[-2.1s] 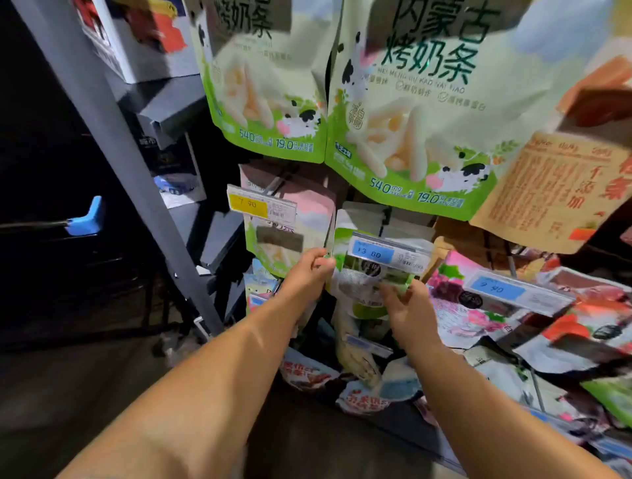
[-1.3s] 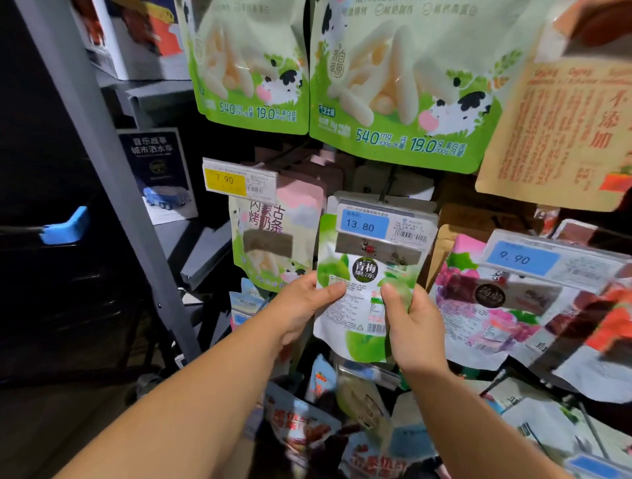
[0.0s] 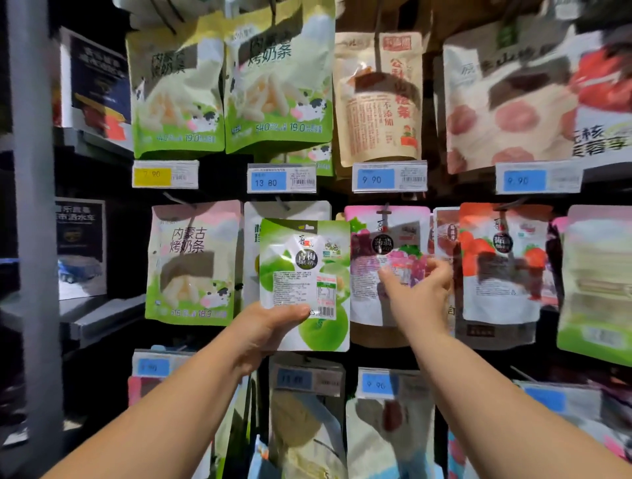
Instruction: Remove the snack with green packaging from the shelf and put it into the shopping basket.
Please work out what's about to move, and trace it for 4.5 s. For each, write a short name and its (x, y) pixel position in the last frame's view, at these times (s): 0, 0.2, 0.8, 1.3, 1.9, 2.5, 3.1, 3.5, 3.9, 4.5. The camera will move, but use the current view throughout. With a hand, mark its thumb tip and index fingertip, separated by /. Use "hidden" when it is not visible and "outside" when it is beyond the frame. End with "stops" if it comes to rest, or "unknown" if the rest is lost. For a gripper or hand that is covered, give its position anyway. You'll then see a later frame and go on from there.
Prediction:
green and white plum jelly pouch: (305, 284) (303, 284) (273, 289) (405, 350) outside hidden hidden hidden hidden hidden
pink and white grape jelly pouch: (385, 265) (386, 265) (377, 263) (521, 366) hidden hidden hidden hidden hidden hidden
left hand: (309, 314)/(313, 298) (307, 314)/(311, 300) (281, 314)/(285, 309) (424, 371)/(432, 363) outside unknown
right hand: (383, 268)/(424, 261) (375, 272)/(414, 273) (366, 283)/(374, 272) (518, 382)/(514, 358) outside unknown

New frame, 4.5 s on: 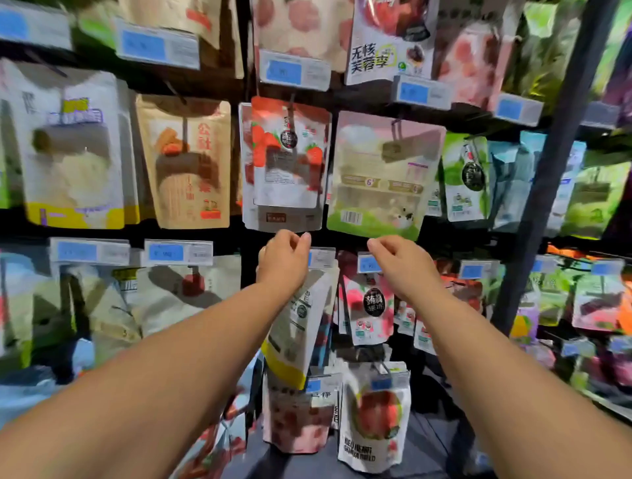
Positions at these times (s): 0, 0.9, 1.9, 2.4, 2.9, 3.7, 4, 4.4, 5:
red and white strawberry jelly pouch: (288, 153) (276, 151) (309, 160) (309, 175) (303, 179) (313, 183) (413, 241) outside outside
pink and green milk stick bag: (383, 178) (383, 178) (390, 182) (378, 180) (375, 178) (417, 193) (539, 262) outside outside
left hand: (304, 233)/(300, 248) (277, 159)/(270, 174) (322, 185)/(309, 174) (315, 203)/(309, 188) (312, 202)/(307, 192) (321, 209)/(319, 213) (407, 262)/(403, 265) outside/(622, 383) outside
right hand: (370, 239)/(368, 248) (290, 165)/(296, 185) (407, 187)/(432, 196) (396, 198)/(425, 205) (376, 197)/(376, 190) (448, 208)/(445, 201) (578, 277)/(573, 270) outside outside

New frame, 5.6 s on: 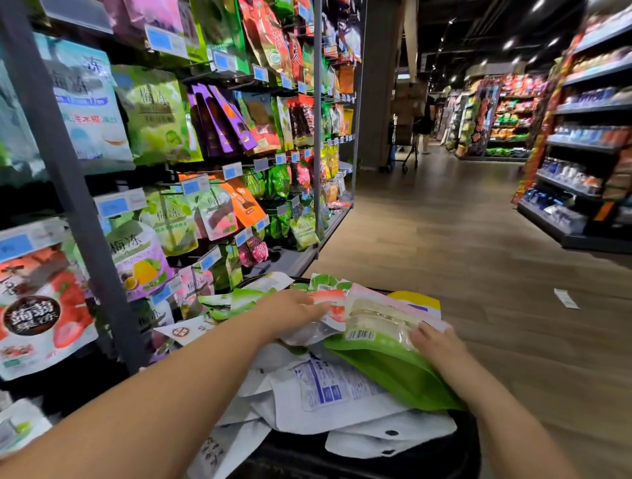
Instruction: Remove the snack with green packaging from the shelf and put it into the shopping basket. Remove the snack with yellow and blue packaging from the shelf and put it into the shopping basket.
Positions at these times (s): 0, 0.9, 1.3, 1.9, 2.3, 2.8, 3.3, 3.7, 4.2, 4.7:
red and white strawberry jelly pouch: (326, 311) (320, 310) (313, 307) stops
pink and green milk stick bag: (392, 341) (387, 346) (419, 380) stops
left hand: (330, 301)/(315, 296) (317, 302)/(298, 305) (207, 326)/(197, 337) outside outside outside unknown
right hand: (420, 323)/(402, 314) (393, 311)/(380, 316) (249, 302)/(249, 316) outside outside outside unknown

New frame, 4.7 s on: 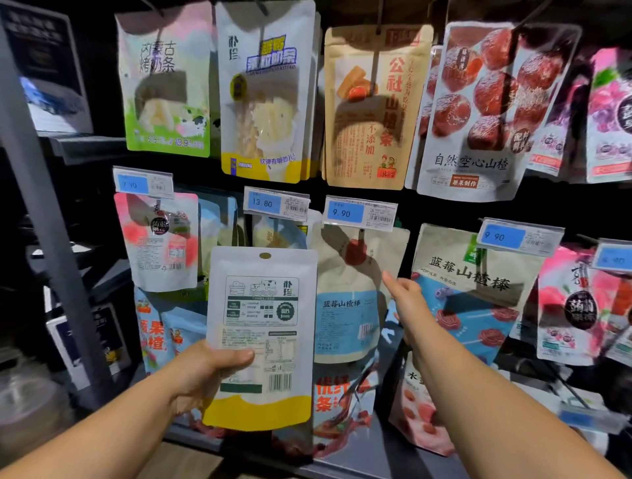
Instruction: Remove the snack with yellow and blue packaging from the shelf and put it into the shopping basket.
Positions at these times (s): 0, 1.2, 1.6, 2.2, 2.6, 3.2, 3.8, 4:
white snack bag with yellow bottom: (261, 338) (313, 337) (504, 349) outside outside hidden outside hidden
cream hawthorn snack bag with blue label: (351, 291) (457, 353) outside hidden hidden hidden hidden hidden
left hand: (261, 372)/(264, 339) (308, 360)/(319, 338) (519, 382)/(545, 364) outside unknown
right hand: (383, 268)/(391, 275) (502, 326)/(499, 322) outside unknown

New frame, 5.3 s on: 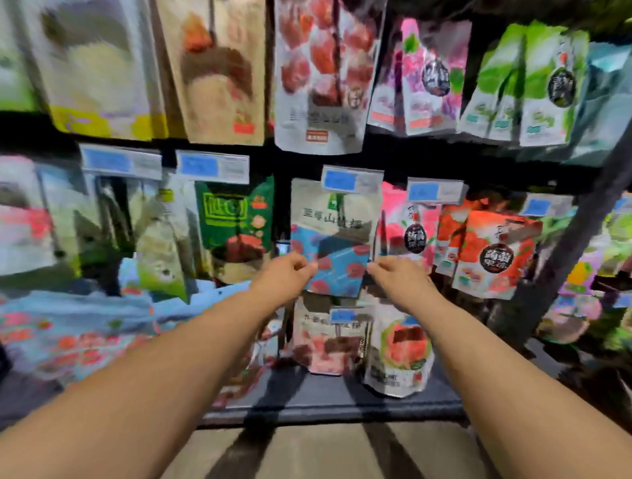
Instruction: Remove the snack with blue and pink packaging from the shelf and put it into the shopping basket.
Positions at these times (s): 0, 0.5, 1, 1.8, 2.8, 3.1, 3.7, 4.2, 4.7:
blue and green milk stick bag: (161, 247) (161, 247) (156, 237) (132, 262) outside outside outside outside outside
pink and white peach jelly pouch: (22, 215) (22, 215) (22, 215) (22, 215) (22, 215) (22, 215) (12, 222) outside outside
left hand: (317, 264)/(309, 278) (135, 244)/(133, 256) (81, 244)/(87, 264) (36, 244)/(35, 258) outside outside outside outside outside
right hand: (367, 263)/(371, 283) (198, 247)/(203, 256) (150, 222)/(164, 226) (142, 226)/(157, 240) (37, 236)/(35, 266) (19, 217)/(31, 239) outside/(17, 227) outside outside

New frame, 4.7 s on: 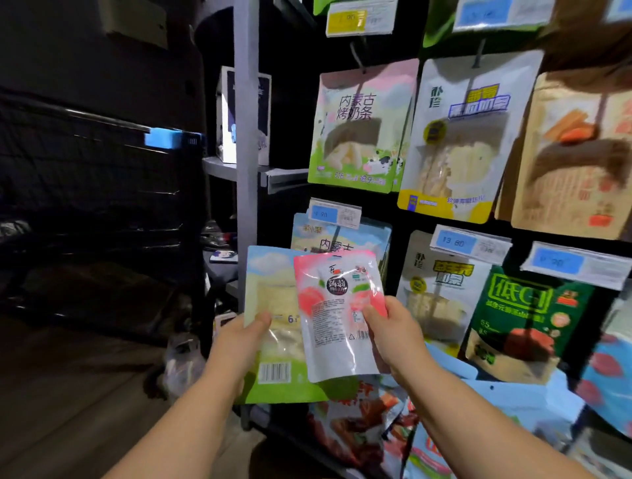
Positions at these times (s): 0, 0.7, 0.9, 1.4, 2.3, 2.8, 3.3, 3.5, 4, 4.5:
blue and green milk stick bag: (278, 328) (426, 413) (492, 442) outside outside outside outside outside outside outside
pink and white peach jelly pouch: (341, 314) (465, 341) (541, 364) outside outside hidden outside outside outside outside
left hand: (276, 308)/(275, 316) (427, 312)/(426, 330) (483, 328)/(483, 346) outside outside unknown
right hand: (365, 300)/(366, 311) (488, 326)/(498, 347) (552, 349)/(575, 324) outside outside outside outside outside outside outside

